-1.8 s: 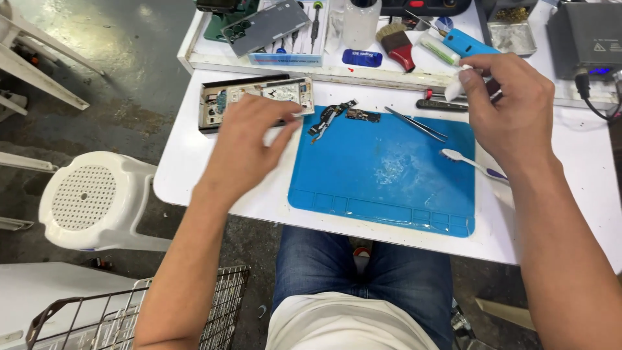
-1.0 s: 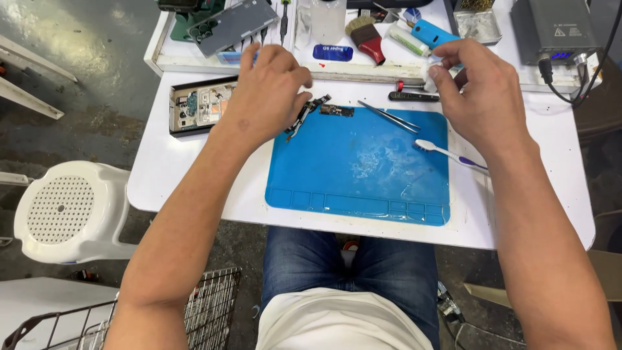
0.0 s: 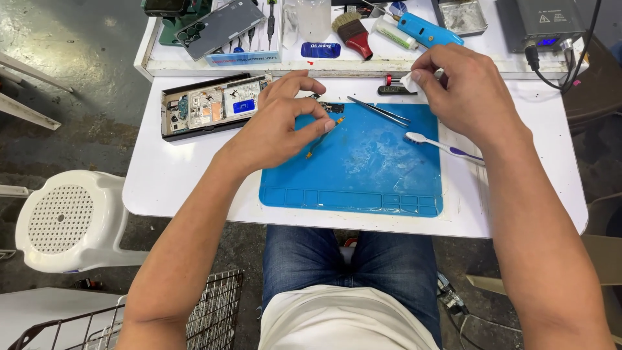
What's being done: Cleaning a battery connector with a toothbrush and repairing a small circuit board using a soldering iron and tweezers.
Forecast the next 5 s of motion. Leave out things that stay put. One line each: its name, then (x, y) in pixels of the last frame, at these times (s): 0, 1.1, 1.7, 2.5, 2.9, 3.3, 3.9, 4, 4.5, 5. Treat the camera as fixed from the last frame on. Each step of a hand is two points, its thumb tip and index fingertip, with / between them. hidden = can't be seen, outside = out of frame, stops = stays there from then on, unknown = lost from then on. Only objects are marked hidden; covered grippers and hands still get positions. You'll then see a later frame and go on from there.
white tissue wipe: (410, 82) (411, 93) stops
wide curved black flex cable with orange connectors: (324, 136) hidden hidden (317, 112) (319, 115) (326, 120) hidden hidden hidden hidden
narrow wavy black flex cable: (307, 102) (307, 102) (307, 102) (307, 102) (307, 102) (307, 102) (307, 102) (307, 102) (307, 102) (319, 86)
left hand: (330, 124)/(327, 133) (293, 97)/(281, 99) (307, 106)/(299, 101) (325, 89)/(328, 102) (329, 93)/(332, 105) (336, 99)/(339, 108) (297, 89)/(289, 98) (297, 95)/(291, 105) (306, 96)/(292, 85) (314, 80)/(304, 97)

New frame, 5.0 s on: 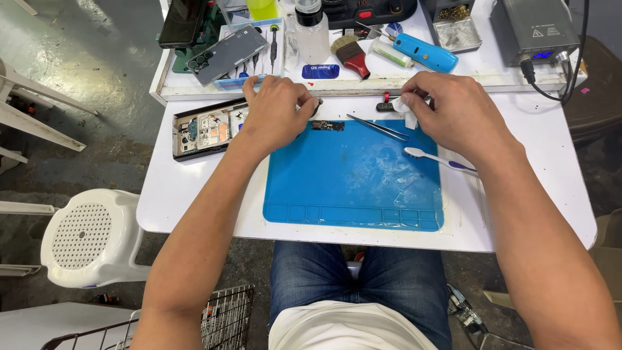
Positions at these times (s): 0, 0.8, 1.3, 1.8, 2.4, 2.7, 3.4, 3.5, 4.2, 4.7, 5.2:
white tissue wipe: (405, 111) (403, 106) (419, 122) stops
narrow wavy black flex cable: (317, 106) (348, 176) (352, 174) (344, 176) stops
green-labelled flux syringe: (392, 53) (392, 53) (392, 53) (392, 53) (408, 60) (384, 65) (340, 123) (337, 123) (355, 146) stops
metal tweezers: (377, 127) (377, 127) (377, 127) (377, 127) (377, 127) (368, 125) (380, 115) (379, 119) (419, 76) (380, 113) (379, 112)
left hand: (312, 101)/(303, 118) (358, 175)/(349, 172) (364, 172)/(348, 163) (380, 68)/(387, 66) (388, 46)/(396, 41) (376, 74)/(382, 52) (353, 122)/(355, 123) (351, 118)/(352, 120) (369, 147)/(364, 153) (372, 152)/(368, 152) (373, 148)/(369, 148)
right hand: (409, 98)/(405, 99) (408, 98)/(410, 100) (432, 109)/(428, 111) (435, 68)/(453, 36) (427, 97)/(427, 100) (380, 132)/(386, 124) (392, 118)/(391, 117) (394, 122)/(392, 122) (448, 49)/(438, 51) (378, 100)/(378, 106) (373, 99)/(371, 101)

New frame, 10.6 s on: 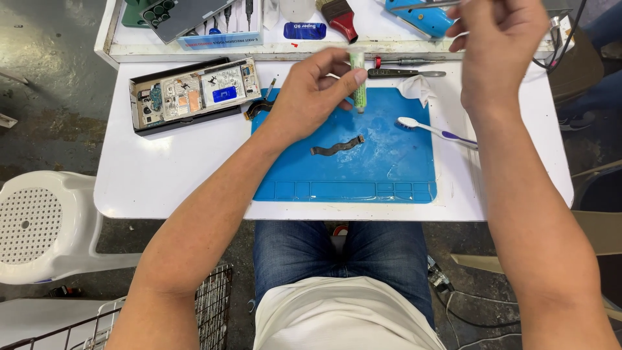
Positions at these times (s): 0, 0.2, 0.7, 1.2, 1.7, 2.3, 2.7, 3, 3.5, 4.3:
narrow wavy black flex cable: (337, 148) (337, 148) (337, 148) (337, 148) (337, 148) (343, 140) (357, 142) stops
green-labelled flux syringe: (359, 82) (348, 71) (362, 57) (385, 35) (379, 31) stops
metal tweezers: (430, 5) (418, 14) (406, 17) (425, 34) (415, 31) (415, 31) (415, 31) (415, 31) (435, 38) (417, 103)
dark grey soldering iron: hidden hidden hidden hidden hidden hidden (572, 61) (552, 69) (560, 69) (572, 75)
left hand: (362, 76)/(360, 53) (349, 62)/(343, 25) (364, 64)/(349, 48) (379, 30)/(392, 22) (365, 123)/(367, 113) (358, 144)/(362, 138) (382, 69)/(380, 69) (408, 20)/(406, 29) (416, 19)/(402, 32) (386, 108)/(397, 94)
right hand: outside/(465, 3) (443, 16)/(440, 14) (427, 30)/(425, 23) (449, 22)/(450, 25) outside outside (561, 18)/(571, 20) (536, 31)/(546, 26) (541, 29)/(549, 27) (558, 28)/(561, 28)

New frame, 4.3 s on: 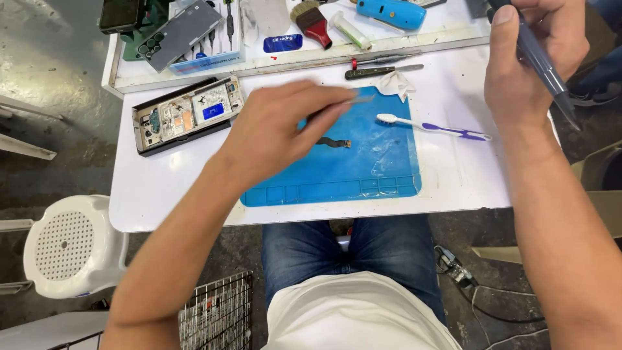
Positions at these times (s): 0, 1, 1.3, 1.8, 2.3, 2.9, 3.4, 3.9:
metal tweezers: (352, 101) (291, 136) (309, 150) (313, 128) stops
dark grey soldering iron: (533, 52) (529, 51) (530, 55) (529, 59) (533, 59) (535, 56) (488, 100) (435, 149)
left hand: (344, 108)/(352, 94) (302, 138)/(302, 130) (322, 160)/(326, 159) (324, 133)/(328, 130) (327, 135)/(331, 132) (329, 136)/(331, 133) stops
right hand: (508, 9)/(516, 8) (504, 10)/(512, 10) (506, 10)/(512, 12) (508, 13)/(514, 12) (511, 12)/(515, 14) (511, 9)/(515, 19) (451, 80)/(463, 74) (387, 138)/(393, 137)

